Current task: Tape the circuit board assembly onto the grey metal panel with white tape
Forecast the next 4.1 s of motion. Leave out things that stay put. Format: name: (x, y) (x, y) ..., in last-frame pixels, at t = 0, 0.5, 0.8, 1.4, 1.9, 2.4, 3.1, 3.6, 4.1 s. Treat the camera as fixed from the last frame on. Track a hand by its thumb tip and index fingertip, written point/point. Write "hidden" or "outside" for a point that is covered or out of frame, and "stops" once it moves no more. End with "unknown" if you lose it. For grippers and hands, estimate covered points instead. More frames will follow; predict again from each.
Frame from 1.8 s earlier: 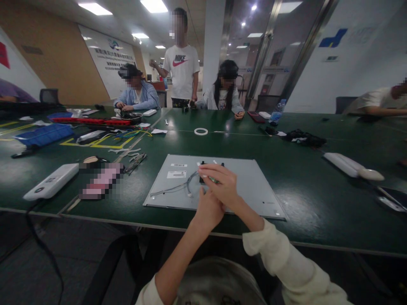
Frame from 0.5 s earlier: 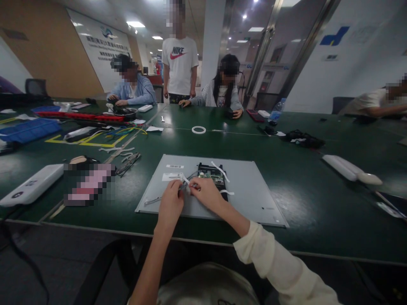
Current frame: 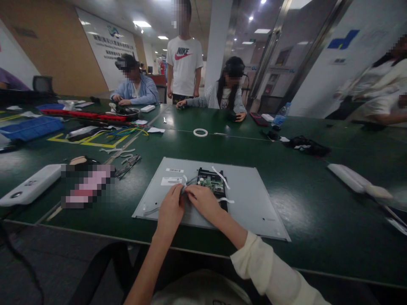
grey metal panel: (212, 195) (212, 195) (212, 195) (212, 195) (212, 195) (217, 194) (250, 185) (291, 193) (327, 204)
circuit board assembly with cables: (211, 185) (211, 185) (211, 185) (211, 185) (211, 185) (215, 185) (247, 171) (287, 179) (326, 195)
white tape strip: (185, 181) (187, 187) (206, 187) (255, 187) (311, 188) stops
left hand: (179, 196)/(184, 186) (180, 194)/(188, 180) (180, 195)/(190, 183) (186, 190)/(190, 182) (186, 191)/(189, 180) (174, 177)/(175, 169) (169, 177)/(173, 171) stops
right hand: (188, 194)/(183, 194) (190, 196)/(187, 196) (190, 197)/(186, 194) (181, 218)/(182, 201) (188, 240)/(181, 218) (189, 218)/(187, 196) (214, 179)/(220, 169) (248, 171)/(255, 167) (280, 174)/(289, 173)

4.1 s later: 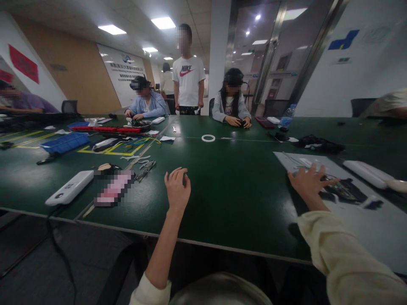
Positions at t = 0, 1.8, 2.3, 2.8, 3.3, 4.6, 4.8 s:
circuit board assembly with cables: (345, 191) hidden hidden (347, 180) (256, 177) (216, 187) (208, 189)
left hand: (185, 177)/(188, 172) (187, 177)/(191, 175) (187, 177)/(192, 176) (188, 178)/(192, 176) (188, 178)/(193, 176) (192, 180)/(197, 179) (192, 180)/(197, 180)

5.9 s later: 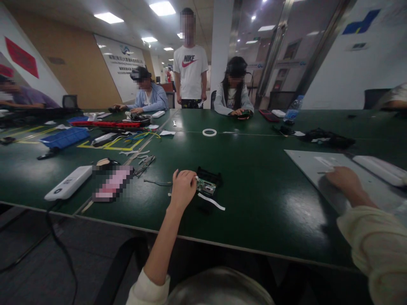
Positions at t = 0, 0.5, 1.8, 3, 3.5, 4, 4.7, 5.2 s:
white tape strip: (324, 173) (323, 163) (222, 165) (226, 171) (226, 172) (228, 173) hidden hidden
white tape strip: (403, 211) (403, 211) (403, 211) (403, 211) hidden hidden (236, 178) (231, 171)
left hand: (193, 178)/(198, 178) (194, 178)/(199, 178) (225, 170)/(227, 152) (222, 174)/(224, 173) (223, 175)/(224, 174) (228, 176)/(228, 173) (226, 179)/(230, 175) (220, 173)/(221, 172)
right hand: (329, 172)/(329, 172) (331, 165)/(334, 162) (225, 172)/(226, 178) unknown

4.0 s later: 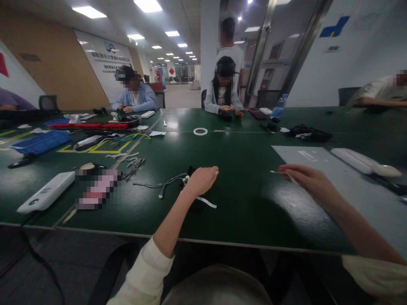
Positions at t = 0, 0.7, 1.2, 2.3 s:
grey metal panel: (341, 191) (341, 191) (341, 191) (332, 190)
white tape strip: hidden (225, 175) (220, 169) (216, 178)
left hand: (218, 173)/(219, 171) (217, 177)/(221, 173) (210, 172)/(212, 170) (212, 179)/(208, 179)

